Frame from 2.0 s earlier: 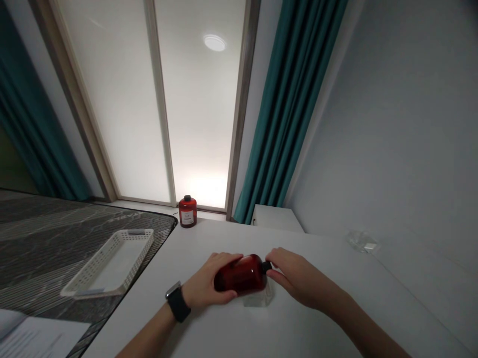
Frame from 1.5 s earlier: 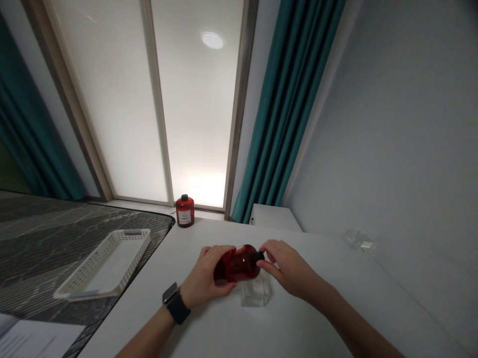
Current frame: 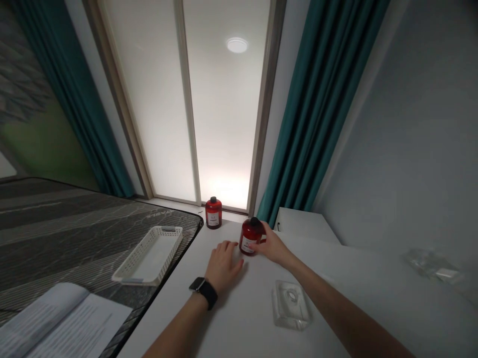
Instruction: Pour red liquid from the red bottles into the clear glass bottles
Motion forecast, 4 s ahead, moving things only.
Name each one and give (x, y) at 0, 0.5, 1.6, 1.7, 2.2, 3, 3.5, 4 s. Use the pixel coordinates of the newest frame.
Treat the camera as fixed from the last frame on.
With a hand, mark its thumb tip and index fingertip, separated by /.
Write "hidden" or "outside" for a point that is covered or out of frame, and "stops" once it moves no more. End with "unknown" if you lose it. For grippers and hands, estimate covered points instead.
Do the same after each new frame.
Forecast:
red bottle with black cap and white label: (251, 237) (233, 221) (229, 217) stops
square clear glass bottle: (291, 304) (291, 304) (291, 304) (291, 304) (291, 304) (281, 297) stops
left hand: (240, 260)/(239, 247) (234, 263)/(235, 246) (234, 263)/(235, 252) (234, 262)/(235, 252) (253, 271)/(256, 266) (291, 311)/(281, 282) (294, 299)/(289, 280) (293, 308)/(288, 275)
right hand: (249, 246)/(253, 225) (231, 228)/(234, 212) (229, 229)/(235, 207) (232, 230)/(239, 209) (279, 240)/(270, 241) (287, 324)/(286, 279) stops

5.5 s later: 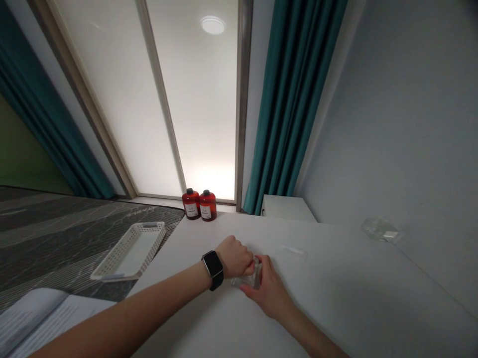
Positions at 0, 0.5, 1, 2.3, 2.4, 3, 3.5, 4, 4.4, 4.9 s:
square clear glass bottle: (249, 276) (245, 282) (240, 277) (242, 278) (242, 278) (245, 281) (246, 276) (256, 269) stops
left hand: (253, 262)/(241, 263) (248, 275)/(243, 268) (243, 245)/(234, 258) (244, 296)/(234, 270) (244, 297)/(235, 271) (242, 300)/(238, 269) (241, 296)/(241, 268) (253, 286)/(250, 262) (253, 283)/(252, 258) (252, 284)/(252, 253)

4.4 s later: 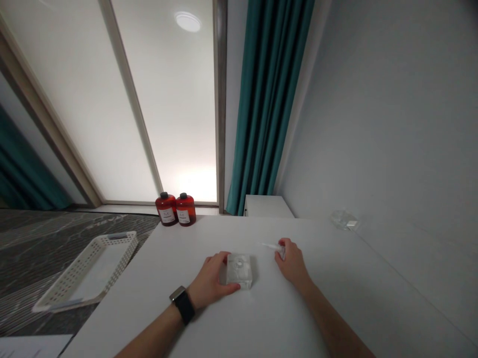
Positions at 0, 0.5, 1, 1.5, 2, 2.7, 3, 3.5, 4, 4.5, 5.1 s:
small translucent plastic bottle top: (275, 248) (273, 244) (266, 253) (265, 252) (246, 249) (237, 261) stops
right hand: (279, 251)/(278, 244) (279, 248)/(279, 247) (274, 249)/(270, 250) (272, 250)/(267, 243) (251, 255)/(239, 239) (241, 266)/(234, 260) (241, 266)/(233, 259) (243, 271)/(240, 250) (246, 278)/(241, 256) (251, 271)/(252, 249) (255, 268)/(254, 249)

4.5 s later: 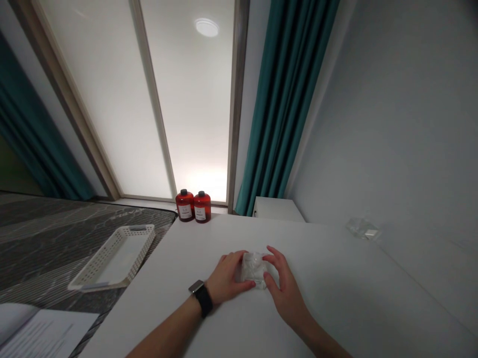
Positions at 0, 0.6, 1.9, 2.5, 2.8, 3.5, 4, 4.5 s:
left hand: (251, 285)/(250, 257) (251, 286)/(250, 256) (252, 285)/(250, 256) (251, 286)/(250, 257) (252, 286)/(249, 259) (255, 279)/(247, 265) (243, 276)/(244, 273) (245, 268)/(240, 272)
right hand: (267, 271)/(269, 249) (272, 268)/(270, 249) (261, 268)/(259, 255) (254, 266)/(251, 260) (254, 265)/(252, 257) (254, 262)/(255, 259) (262, 265)/(262, 252) (267, 267)/(265, 246)

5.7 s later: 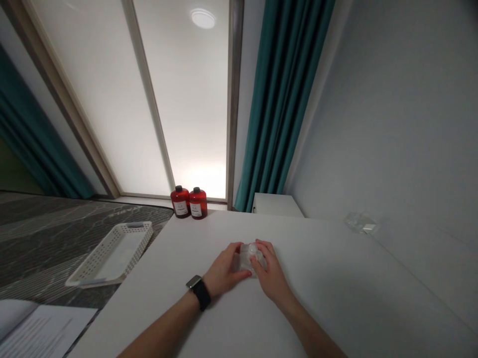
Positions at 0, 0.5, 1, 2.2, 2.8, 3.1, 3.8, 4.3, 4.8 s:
square clear glass bottle: (252, 260) (252, 264) (250, 264) (252, 273) (251, 270) (251, 271) (252, 267) (254, 268) (284, 252)
small translucent plastic bottle top: (255, 251) (254, 254) (253, 254) (254, 257) (252, 260) (253, 261) (252, 258) (254, 261) (282, 246)
left hand: (250, 273)/(247, 248) (249, 277)/(248, 248) (249, 278)/(248, 249) (261, 264)/(260, 258) (251, 290)/(251, 250) (249, 288)/(250, 255) (247, 288)/(248, 251) (246, 284)/(248, 258) (276, 266)/(276, 245)
right hand: (251, 257)/(250, 246) (253, 262)/(250, 244) (252, 263)/(250, 245) (257, 263)/(253, 254) (259, 271)/(253, 252) (251, 265)/(246, 261) (254, 285)/(256, 246) (269, 285)/(265, 247) (316, 247)/(309, 241)

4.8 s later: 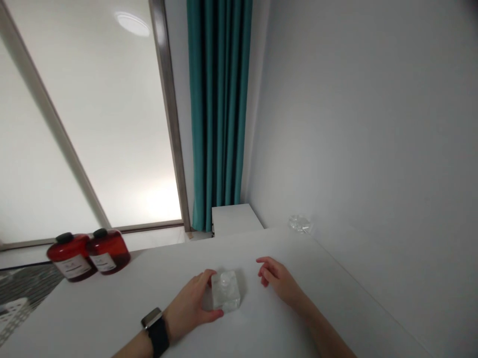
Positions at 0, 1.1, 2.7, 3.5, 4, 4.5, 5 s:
square clear glass bottle: (226, 290) (282, 226) (287, 225) stops
left hand: (218, 313)/(219, 281) (281, 234)/(275, 223) (285, 214)/(284, 215) (273, 225)/(270, 227) (266, 241)/(261, 244) (225, 248)/(220, 251) (167, 284)/(165, 288)
right hand: (261, 270)/(255, 263) (305, 251)/(305, 248) (300, 249)/(303, 246) (299, 248)/(298, 244) (298, 248)/(296, 245) (294, 252)/(292, 247) (246, 256)/(245, 250)

